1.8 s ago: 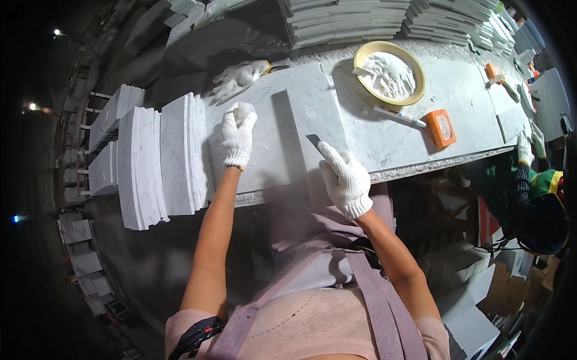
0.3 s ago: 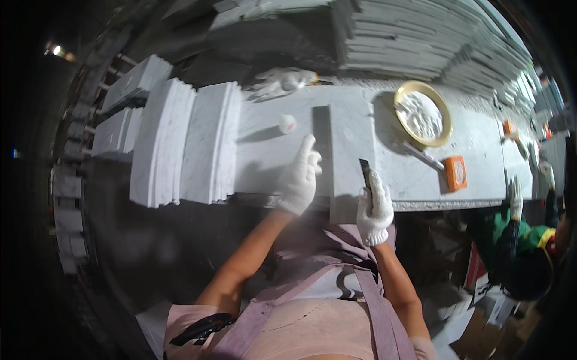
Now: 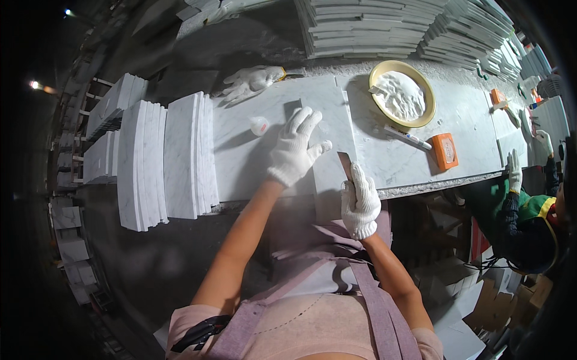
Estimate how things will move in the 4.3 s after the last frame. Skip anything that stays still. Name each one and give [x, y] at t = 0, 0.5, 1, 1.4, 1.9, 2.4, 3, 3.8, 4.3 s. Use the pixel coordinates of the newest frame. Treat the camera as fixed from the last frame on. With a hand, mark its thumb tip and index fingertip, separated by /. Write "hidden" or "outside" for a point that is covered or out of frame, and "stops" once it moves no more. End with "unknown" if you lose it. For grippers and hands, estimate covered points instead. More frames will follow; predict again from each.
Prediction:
flat metal snap-off blade: [346, 165] [343, 166] [341, 165] [343, 165] [326, 166] [346, 187] [357, 195] [364, 160] [340, 174]
left hand: [327, 147]/[316, 116] [326, 126]/[316, 101] [326, 127]/[320, 102] [319, 147]/[313, 128] [333, 175]/[329, 183] [326, 183]/[322, 178] [330, 123]/[316, 100] [349, 158]/[339, 142] [340, 187]/[332, 187]
right hand: [348, 185]/[354, 163] [342, 187]/[352, 164] [344, 185]/[347, 162] [344, 187]/[354, 162] [334, 194]/[343, 169] [353, 203]/[351, 198] [361, 211]/[359, 204] [362, 183]/[358, 177] [345, 199]/[341, 192]

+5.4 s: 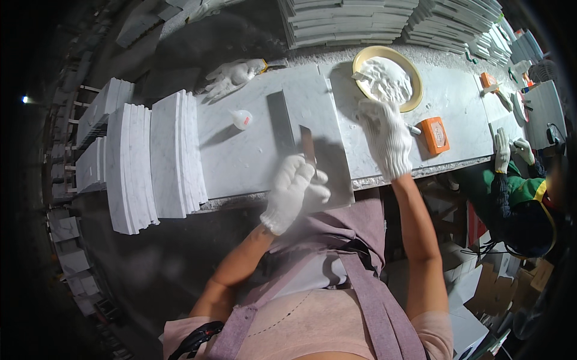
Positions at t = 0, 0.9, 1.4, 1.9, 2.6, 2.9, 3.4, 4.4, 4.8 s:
flat metal snap-off blade: [307, 145] [317, 169] [327, 165] [327, 166] [324, 168] [323, 171] [324, 171] [328, 181] [341, 186]
flat metal snap-off blade: [362, 77] [333, 162] [322, 168] [312, 175] [328, 164] [329, 163] [326, 165] [341, 174] [356, 167]
left hand: [309, 167]/[312, 165] [313, 186]/[314, 183] [316, 188]/[316, 184] [316, 187]/[315, 184] [317, 189]/[314, 182] [316, 188]/[315, 183] [317, 189]/[315, 182] [311, 195]/[317, 185] [323, 199]/[325, 191]
right hand: [360, 119]/[363, 102] [347, 177]/[348, 163] [333, 188]/[332, 171] [331, 189]/[325, 172] [337, 184]/[332, 169] [337, 186]/[330, 171] [336, 186]/[333, 171] [345, 199]/[337, 182] [360, 185]/[369, 164]

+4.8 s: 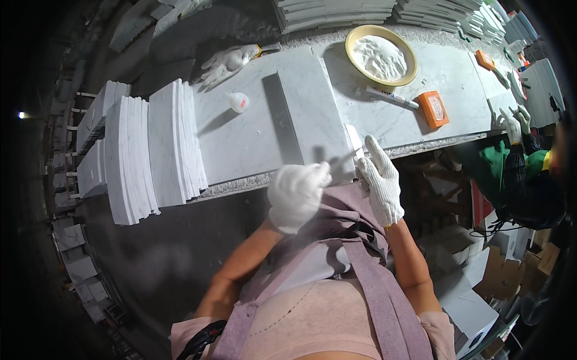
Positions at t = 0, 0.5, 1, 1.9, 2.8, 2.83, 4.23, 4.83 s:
flat metal snap-off blade: [341, 160] [360, 57] [356, 57] stops
flat metal snap-off blade: [355, 141] [386, 151] [392, 136] [385, 132] [298, 80] [298, 80] [293, 81] [294, 84]
left hand: [323, 175]/[325, 166] [345, 65]/[341, 61] [359, 90]/[349, 83] [331, 144]/[331, 120] [311, 146]/[308, 128] stops
right hand: [360, 158]/[368, 138] [389, 168]/[395, 153] [390, 161]/[398, 140] [377, 150]/[375, 147] [318, 92]/[312, 83] [318, 92]/[312, 83] [319, 91]/[306, 82] [319, 95]/[305, 87]

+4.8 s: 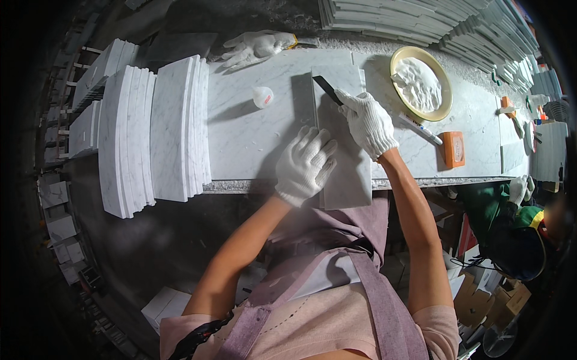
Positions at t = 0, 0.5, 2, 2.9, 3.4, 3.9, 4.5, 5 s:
flat metal snap-off blade: [327, 89] [326, 89] [327, 89] [319, 89] [322, 96] [403, 134] [414, 172] [417, 161]
left hand: [333, 161]/[336, 144] [331, 157]/[335, 144] [332, 159]/[333, 142] [330, 157]/[332, 143] [330, 158]/[332, 142] [351, 172]/[351, 142] [336, 181]/[333, 163] [338, 183]/[341, 166]
right hand: [351, 109]/[337, 96] [350, 108]/[338, 94] [350, 103]/[341, 91] [347, 97]/[333, 88] [351, 106]/[338, 94] [411, 162]/[402, 139] [403, 190]/[399, 183] [408, 178]/[407, 177]

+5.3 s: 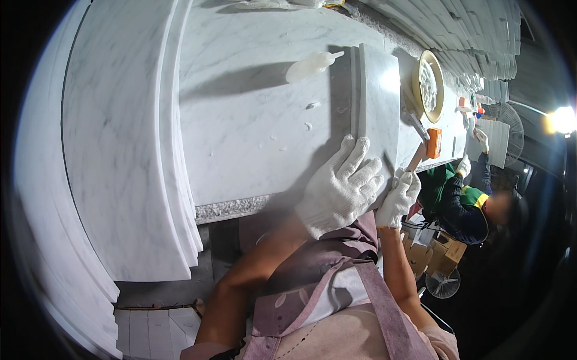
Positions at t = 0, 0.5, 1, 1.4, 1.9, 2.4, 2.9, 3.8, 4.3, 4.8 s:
flat metal snap-off blade: [416, 158] [411, 156] [394, 145] [397, 173] [381, 195] [394, 179] [380, 192] [387, 198] [408, 164] [405, 151]
left hand: [374, 191]/[380, 171] [369, 191]/[378, 173] [364, 182]/[372, 169] [365, 113]/[374, 93] [359, 108]/[361, 91] [364, 111]/[369, 94] [374, 106]/[365, 81] [381, 182]/[380, 166] [374, 97]/[368, 80] [374, 123]/[367, 108]
right hand: [410, 174]/[405, 171] [405, 171]/[402, 168] [395, 166]/[390, 159] [399, 189]/[393, 185] [388, 209]/[384, 204] [404, 196]/[397, 191] [388, 211]/[380, 205] [389, 214]/[383, 210] [416, 183]/[404, 177] [415, 174]/[407, 161]

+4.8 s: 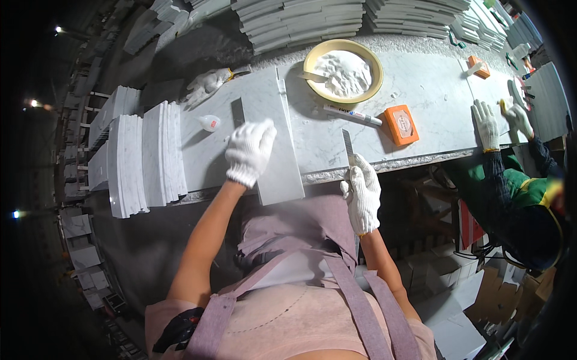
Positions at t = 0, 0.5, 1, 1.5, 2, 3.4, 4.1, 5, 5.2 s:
flat metal snap-off blade: [348, 147] [347, 149] [312, 141] [279, 160] [351, 100] [360, 94] stops
left hand: [271, 133]/[267, 126] [273, 90]/[266, 80] [285, 131]/[278, 112] [295, 170]/[293, 181] [267, 178]/[262, 195] [235, 61]/[234, 61] [238, 74]/[237, 69] [282, 178]/[282, 168] [286, 186]/[288, 176]
right hand: [354, 167]/[353, 157] [352, 169]/[353, 158] [321, 163]/[329, 149] [298, 182]/[310, 156] [374, 118]/[373, 106] [363, 194]/[364, 183] [320, 206]/[321, 193] [287, 188]/[286, 175] [292, 193]/[289, 184]

